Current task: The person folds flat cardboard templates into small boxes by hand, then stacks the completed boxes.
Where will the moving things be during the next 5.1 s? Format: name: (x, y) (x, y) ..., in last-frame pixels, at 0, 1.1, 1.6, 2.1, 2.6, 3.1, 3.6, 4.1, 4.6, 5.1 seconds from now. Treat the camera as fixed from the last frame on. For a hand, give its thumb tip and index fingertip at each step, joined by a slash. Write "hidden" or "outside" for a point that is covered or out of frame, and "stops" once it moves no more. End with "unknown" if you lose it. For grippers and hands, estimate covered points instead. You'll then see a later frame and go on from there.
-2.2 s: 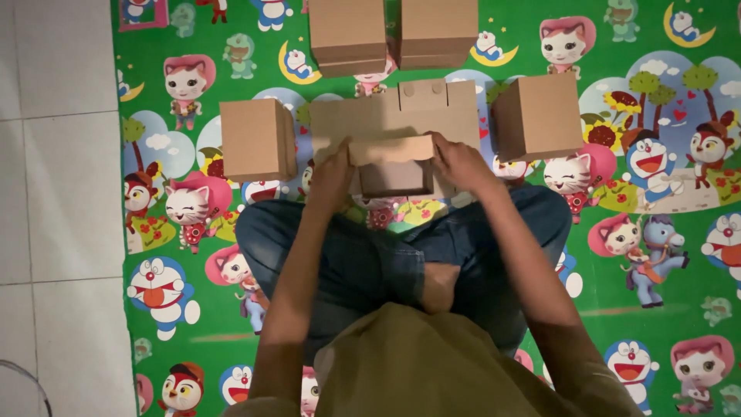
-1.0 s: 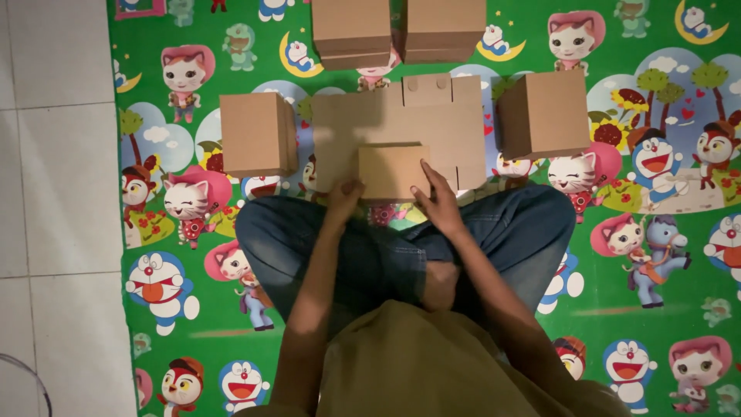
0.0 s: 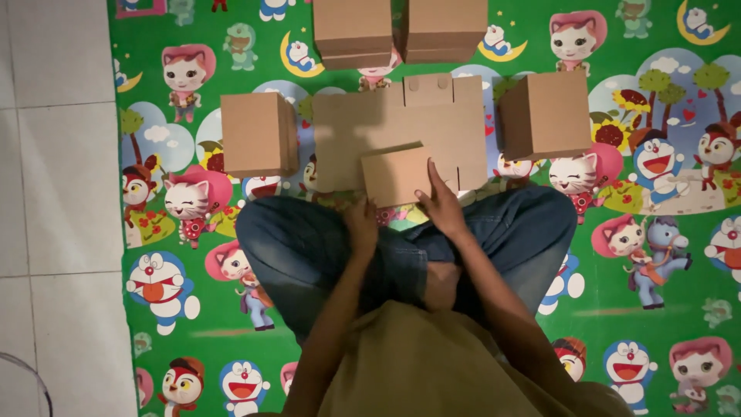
small folded cardboard box: (397, 175) (405, 179) (397, 186) (399, 186) (296, 122) (258, 128) (248, 129) stops
left hand: (373, 202)/(373, 198) (376, 189)/(368, 185) (370, 186)/(370, 184) (373, 188)/(371, 197) (304, 210)/(294, 198) (279, 226)/(289, 216) stops
right hand: (415, 192)/(428, 158) (435, 183)/(445, 162) (430, 195)/(434, 177) (433, 194)/(440, 174) (329, 145)/(340, 104) (283, 132)/(291, 112) (270, 128)/(280, 116) (272, 128)/(282, 117) (315, 175)/(313, 178) (314, 187)/(303, 186)

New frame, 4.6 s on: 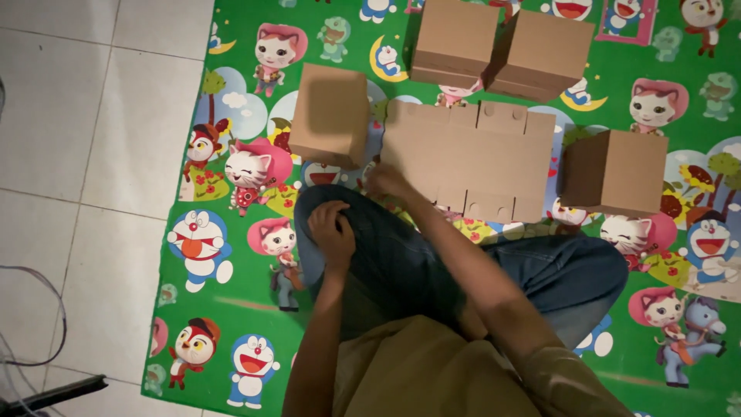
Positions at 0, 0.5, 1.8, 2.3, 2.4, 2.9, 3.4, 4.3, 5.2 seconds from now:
right hand: (370, 174)/(366, 177) (366, 186)/(356, 182) (495, 222)/(525, 204) (503, 214)/(533, 199) (500, 216)/(530, 202) (498, 218)/(532, 209) (502, 207)/(551, 191) (507, 148)/(515, 130) (502, 186)/(524, 165)

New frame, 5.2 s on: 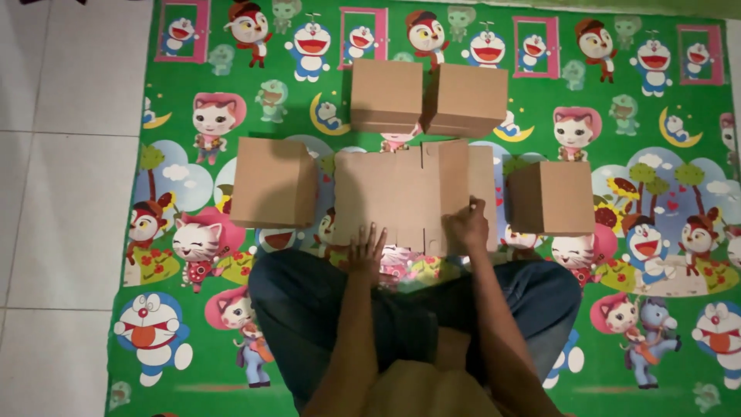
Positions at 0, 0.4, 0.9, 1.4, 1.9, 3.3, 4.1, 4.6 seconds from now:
flat cardboard box template: (405, 198) (406, 198) (405, 198) (395, 199) (391, 193) (393, 203) (413, 202) (406, 202)
left hand: (387, 256)/(392, 229) (386, 257)/(391, 228) (386, 256)/(390, 228) (387, 259)/(391, 232) (387, 255)/(380, 230) (400, 282)/(396, 234) (375, 246)/(365, 222) (350, 232)/(360, 185)
right hand: (455, 222)/(472, 200) (446, 220)/(460, 197) (461, 211)/(463, 209) (396, 221)/(407, 197) (380, 228)/(389, 196) (385, 217)/(396, 218) (446, 234)/(459, 203) (448, 233)/(456, 202)

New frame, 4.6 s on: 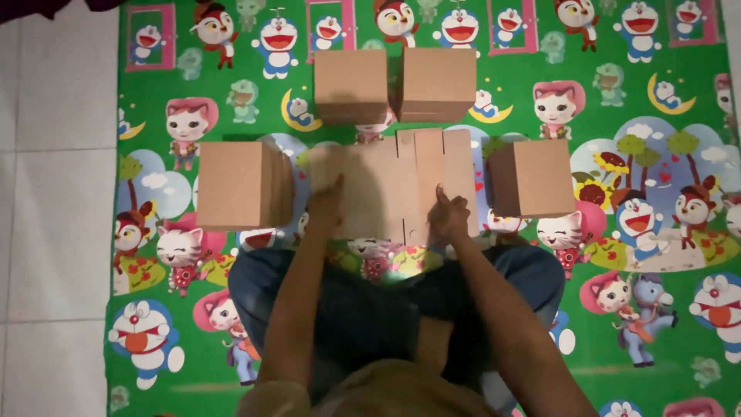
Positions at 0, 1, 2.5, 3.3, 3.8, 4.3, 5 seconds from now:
flat cardboard box template: (386, 189) (392, 192) (410, 192) (408, 194) (410, 201) (404, 198) (392, 192)
left hand: (333, 221)/(340, 175) (345, 203)/(330, 194) (412, 204)/(408, 179) (391, 245)/(387, 178) (407, 245)/(385, 194) (396, 244)/(368, 211) (349, 232)/(352, 236)
right hand: (430, 216)/(436, 185) (434, 220)/(443, 194) (433, 203)/(443, 196) (433, 228)/(449, 190) (436, 225)/(449, 194) (419, 253)/(442, 210) (461, 240)/(463, 235)

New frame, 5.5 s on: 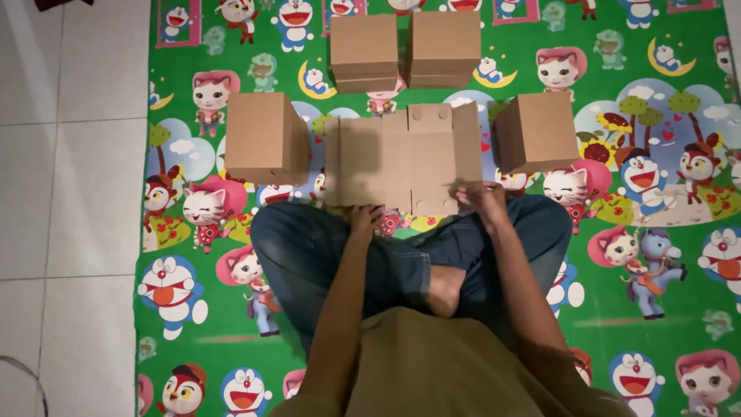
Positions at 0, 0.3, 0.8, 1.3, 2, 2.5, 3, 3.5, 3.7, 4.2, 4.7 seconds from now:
left hand: (369, 200)/(365, 195) (367, 199)/(367, 200) (372, 206)/(367, 202) (372, 200)/(370, 203) (368, 195)/(377, 193) (392, 209)/(397, 200) (405, 191)/(393, 183) (415, 184)/(385, 170) (410, 187)/(381, 170) (402, 192)/(384, 181) (402, 191)/(385, 179)
right hand: (475, 184)/(482, 179) (460, 184)/(460, 169) (462, 183)/(459, 175) (440, 220)/(456, 183) (436, 217)/(456, 180) (436, 186)/(459, 170) (434, 177)/(468, 161) (417, 178)/(468, 151) (432, 180)/(466, 153) (442, 180)/(466, 154) (413, 177)/(463, 150)

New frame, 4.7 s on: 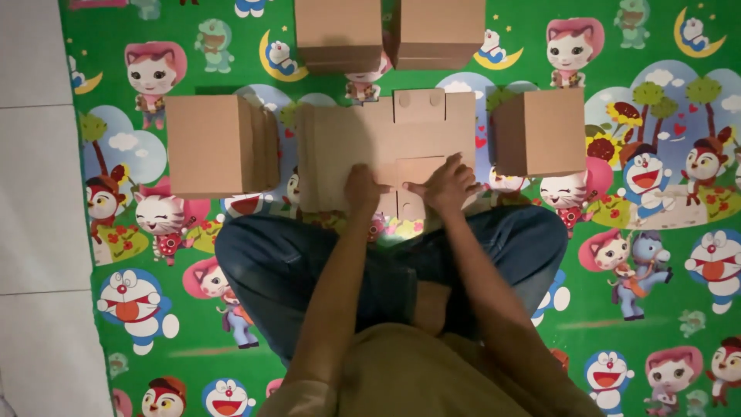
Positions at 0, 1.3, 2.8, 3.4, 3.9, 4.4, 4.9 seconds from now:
flat cardboard box template: (390, 148) (384, 153) (386, 142) (384, 143) (378, 155) stops
left hand: (389, 192)/(370, 177) (317, 206)/(315, 187) (303, 184)/(295, 179) (300, 185)/(296, 182) (286, 198)/(284, 197) stops
right hand: (402, 187)/(461, 155) (351, 224)/(338, 194) (325, 190)/(335, 153) (340, 166)/(345, 159) (438, 144)/(445, 113) (434, 154)/(439, 109) (429, 170)/(431, 149)

